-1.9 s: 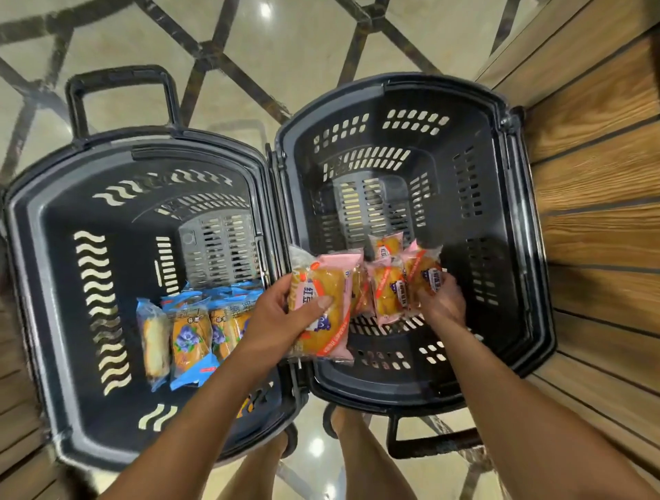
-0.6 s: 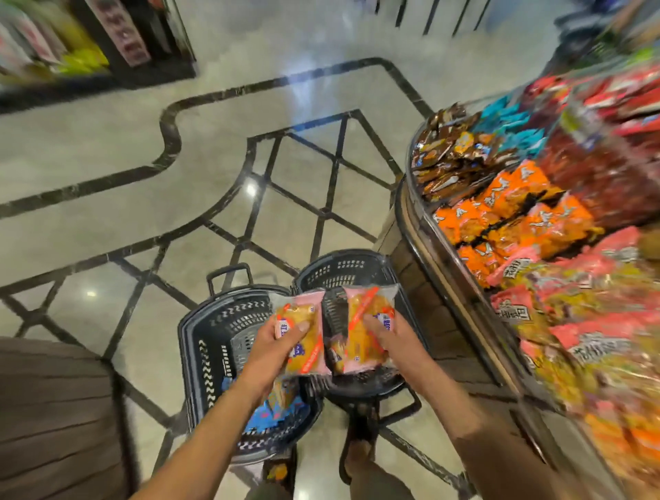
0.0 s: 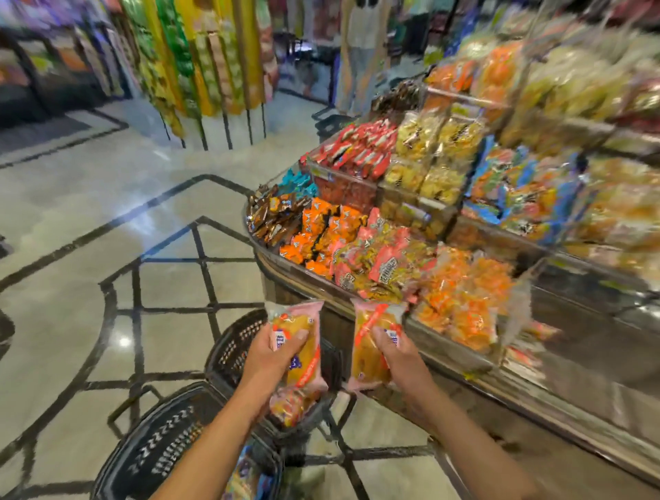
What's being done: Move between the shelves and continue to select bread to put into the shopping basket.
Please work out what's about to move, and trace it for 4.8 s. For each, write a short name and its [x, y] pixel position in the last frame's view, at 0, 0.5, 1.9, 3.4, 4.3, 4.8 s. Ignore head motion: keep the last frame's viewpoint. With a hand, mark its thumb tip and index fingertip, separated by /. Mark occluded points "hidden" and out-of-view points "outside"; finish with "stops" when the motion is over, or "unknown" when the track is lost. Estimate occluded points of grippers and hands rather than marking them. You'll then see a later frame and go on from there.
pink-wrapped red bean bread: [296, 345] [454, 361] [441, 327] [516, 319] [498, 337] [498, 337]
pink-wrapped red bean bread: [373, 343] [540, 397] [494, 344] stops
left hand: [307, 331]/[297, 327] [541, 365]/[525, 357] [533, 279]/[517, 283] [548, 291]/[540, 270] [535, 312]/[527, 297] [545, 315]/[535, 296]
right hand: [375, 331]/[370, 338] [619, 399]/[603, 391] [533, 339]/[532, 321] [584, 311]/[588, 295] [537, 349]/[531, 331] [569, 321]/[572, 314]

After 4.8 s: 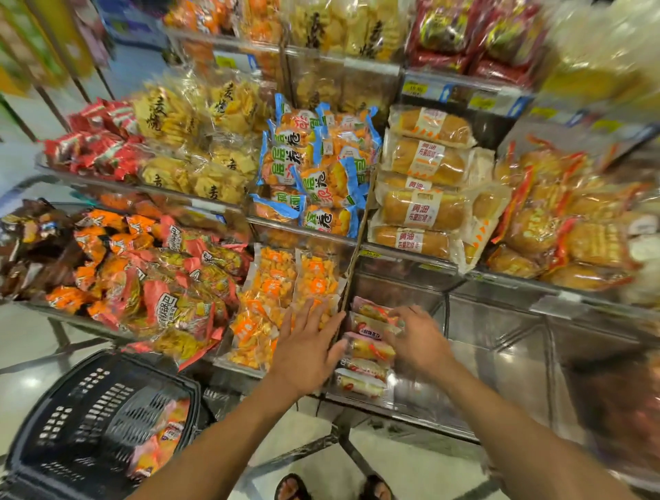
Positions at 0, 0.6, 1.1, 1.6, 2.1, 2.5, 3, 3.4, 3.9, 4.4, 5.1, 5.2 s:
pink-wrapped red bean bread: hidden hidden hidden hidden [148, 446] [148, 446] [149, 444] [76, 464] outside outside outside outside
pink-wrapped red bean bread: hidden hidden hidden hidden hidden hidden hidden hidden [111, 453] [147, 449] [107, 461] [90, 457]
left hand: [343, 338]/[340, 308] [235, 416]/[223, 363] outside outside outside/[25, 498] [86, 496]/[77, 483] [84, 495]/[76, 484] [62, 476]/[75, 472] outside outside outside outside
right hand: [381, 329]/[390, 315] [308, 365]/[308, 306] outside outside [90, 450]/[93, 424] [150, 460]/[164, 424] [151, 453]/[157, 426] [79, 482]/[92, 457] [117, 477]/[112, 470] [133, 474]/[143, 457] [112, 464]/[113, 461] [95, 460]/[93, 458]

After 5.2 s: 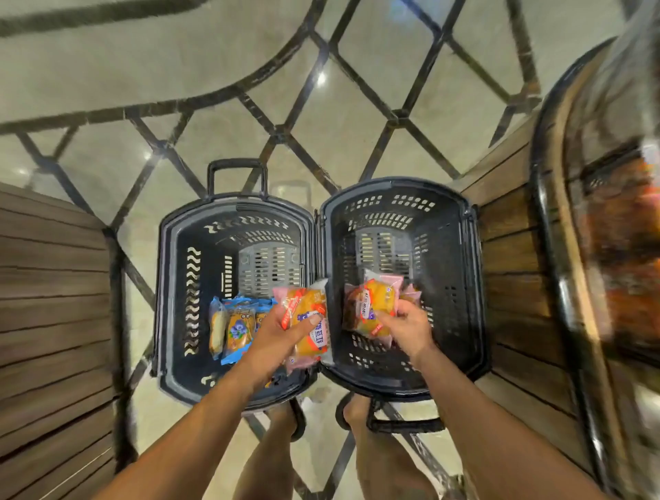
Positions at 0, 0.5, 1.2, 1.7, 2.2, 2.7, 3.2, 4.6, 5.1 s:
pink-wrapped red bean bread: [305, 324] [269, 305] hidden hidden hidden hidden hidden outside outside
pink-wrapped red bean bread: [375, 305] [519, 291] hidden hidden hidden outside outside outside outside
left hand: [317, 320]/[314, 311] [297, 310]/[294, 256] unknown
right hand: [375, 316]/[377, 312] [549, 342]/[507, 262] unknown

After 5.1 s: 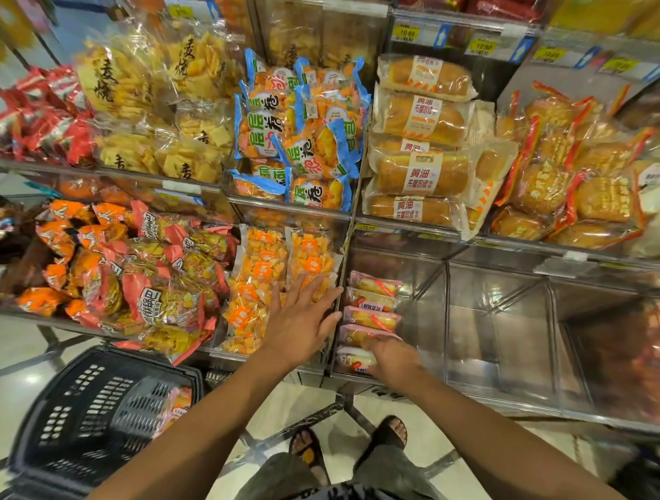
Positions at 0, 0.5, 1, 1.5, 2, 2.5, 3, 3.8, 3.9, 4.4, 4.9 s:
pink-wrapped red bean bread: hidden hidden hidden hidden [179, 406] [179, 406] [178, 408] [165, 411] [150, 425] [101, 481] [96, 497]
pink-wrapped red bean bread: hidden hidden hidden hidden [171, 432] [171, 432] [171, 432] [171, 432] [171, 432] [171, 432] [187, 426]
left hand: [336, 311]/[337, 286] [334, 322]/[334, 294] [269, 409]/[257, 361] outside outside outside/[11, 491] [93, 491]/[85, 476] [87, 490]/[85, 479] [82, 486]/[80, 475] [74, 483]/[81, 480] outside/[79, 496]
right hand: [369, 367]/[365, 344] [377, 346]/[376, 331] [341, 348]/[339, 312] [84, 430]/[66, 371] outside [85, 437]/[90, 420] [153, 428]/[171, 406] [146, 426]/[154, 411] [126, 438]/[138, 424] [92, 471]/[98, 472] [181, 439]/[188, 415]

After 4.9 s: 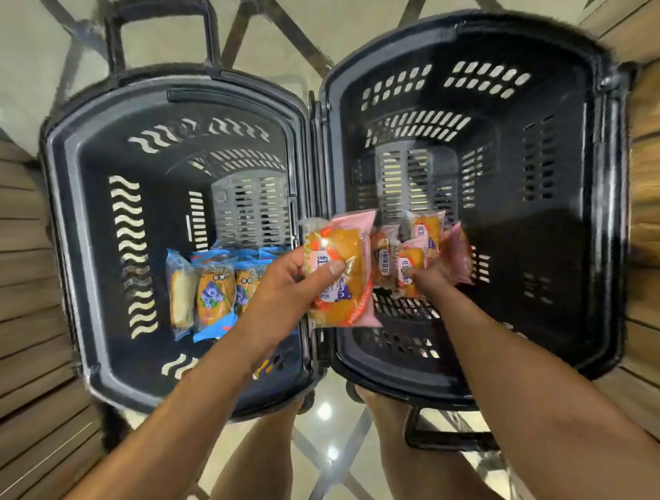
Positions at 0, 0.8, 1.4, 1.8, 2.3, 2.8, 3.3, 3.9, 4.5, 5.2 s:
pink-wrapped red bean bread: [339, 269] [333, 313] hidden hidden hidden hidden hidden hidden hidden hidden
pink-wrapped red bean bread: [411, 266] [458, 259] hidden hidden hidden hidden hidden hidden hidden hidden
left hand: [337, 264]/[344, 263] [348, 309]/[346, 292] unknown
right hand: [400, 276]/[424, 257] [436, 270]/[448, 246] unknown

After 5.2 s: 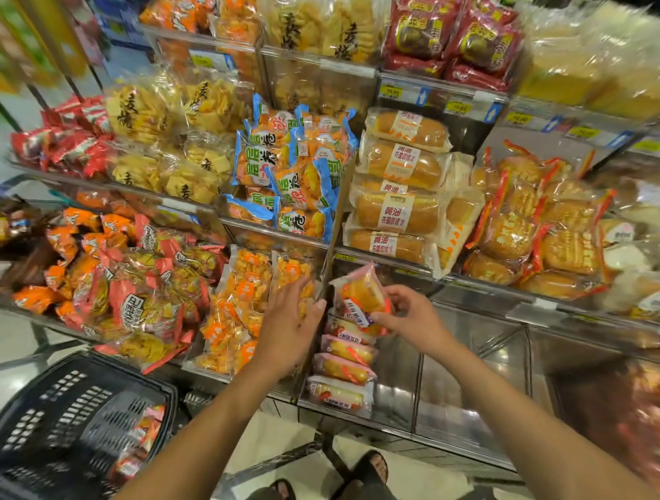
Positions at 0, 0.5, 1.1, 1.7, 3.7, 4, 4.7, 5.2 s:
pink-wrapped red bean bread: [362, 298] [351, 319] [347, 323] [347, 323] hidden hidden hidden hidden
pink-wrapped red bean bread: [125, 468] [125, 468] [125, 468] [125, 468] [125, 468] [124, 471] [62, 470] outside
left hand: [320, 297]/[310, 277] [315, 330]/[312, 304] [314, 331]/[313, 307] [275, 377]/[276, 339] [44, 494]/[27, 479] [43, 497]/[25, 480] [16, 482]/[14, 479] outside
right hand: [371, 318]/[375, 297] [358, 327]/[360, 312] [358, 317]/[361, 301] [339, 351]/[340, 307] [112, 482]/[121, 459] [121, 466]/[126, 462] [39, 487]/[68, 467] [64, 482]/[66, 476]

